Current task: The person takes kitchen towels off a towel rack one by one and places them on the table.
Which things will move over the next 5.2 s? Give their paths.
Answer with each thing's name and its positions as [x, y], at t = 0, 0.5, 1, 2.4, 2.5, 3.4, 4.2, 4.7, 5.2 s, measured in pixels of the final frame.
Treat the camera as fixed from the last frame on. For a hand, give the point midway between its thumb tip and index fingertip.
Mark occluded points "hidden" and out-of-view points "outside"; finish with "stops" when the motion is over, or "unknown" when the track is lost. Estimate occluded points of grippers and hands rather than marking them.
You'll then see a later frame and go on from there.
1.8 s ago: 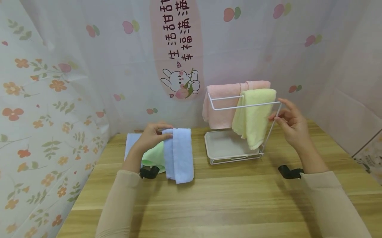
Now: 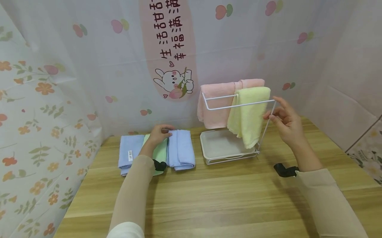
light blue folded towel: [181, 149] [173, 140] stops
yellow towel: [250, 114] [250, 114] [250, 114] [250, 114] [250, 114] [250, 116] [249, 115] [250, 108] [249, 101]
left hand: [174, 132] [173, 122] [182, 101] [255, 86] [253, 89] [244, 96] [246, 96] [250, 88] [245, 79]

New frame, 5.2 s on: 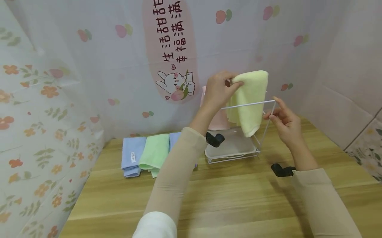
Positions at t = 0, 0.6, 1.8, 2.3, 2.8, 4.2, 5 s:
yellow towel: [249, 101] [236, 96] [199, 82] [178, 91] [165, 126] [129, 189] [130, 188]
left hand: [244, 80] [225, 77] [172, 80] [152, 82] [148, 108] [120, 163] [124, 163]

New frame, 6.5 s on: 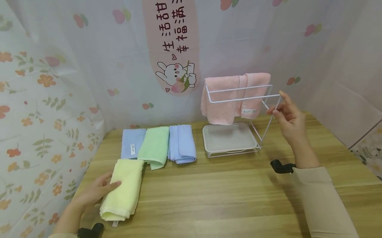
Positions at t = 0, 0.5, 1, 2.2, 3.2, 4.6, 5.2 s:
yellow towel: [123, 188] [114, 191] stops
plain pink towel: [221, 99] [221, 99] [221, 99] [221, 99] [221, 100] [222, 88] [209, 66]
left hand: [121, 178] [118, 168] [141, 141] [203, 85] [211, 85] [214, 67] [196, 57]
right hand: [280, 101] [280, 101] [271, 108] [270, 111] [270, 115] stops

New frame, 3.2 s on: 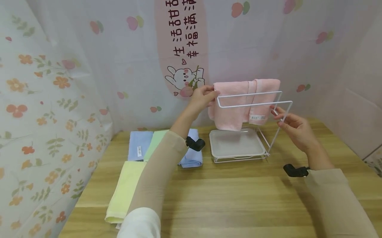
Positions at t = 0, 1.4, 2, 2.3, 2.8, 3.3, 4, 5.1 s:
plain pink towel: [230, 104] [231, 92] [219, 71] [214, 70] [201, 67] [183, 79] [175, 118] [159, 172]
left hand: [220, 89] [224, 72] [207, 62] [198, 62] [180, 61] [164, 68] [160, 101] [151, 150]

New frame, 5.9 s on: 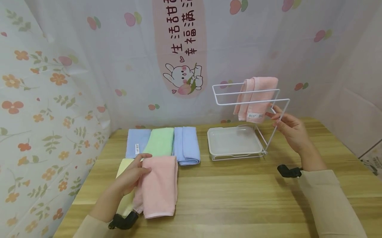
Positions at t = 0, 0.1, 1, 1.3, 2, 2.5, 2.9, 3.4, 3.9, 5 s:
left hand: [153, 163] [154, 165] [154, 169] [157, 169] [163, 169] [176, 135] [194, 104] [223, 87] [242, 80] [260, 80]

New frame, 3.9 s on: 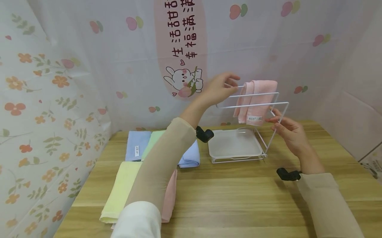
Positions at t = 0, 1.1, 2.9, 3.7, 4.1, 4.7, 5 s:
pink towel with white label: [256, 102] [256, 102] [265, 101] [267, 85] [265, 75] [249, 67] [235, 68]
left hand: [242, 83] [259, 83] [262, 87] [266, 66] [263, 60] [242, 57] [227, 59]

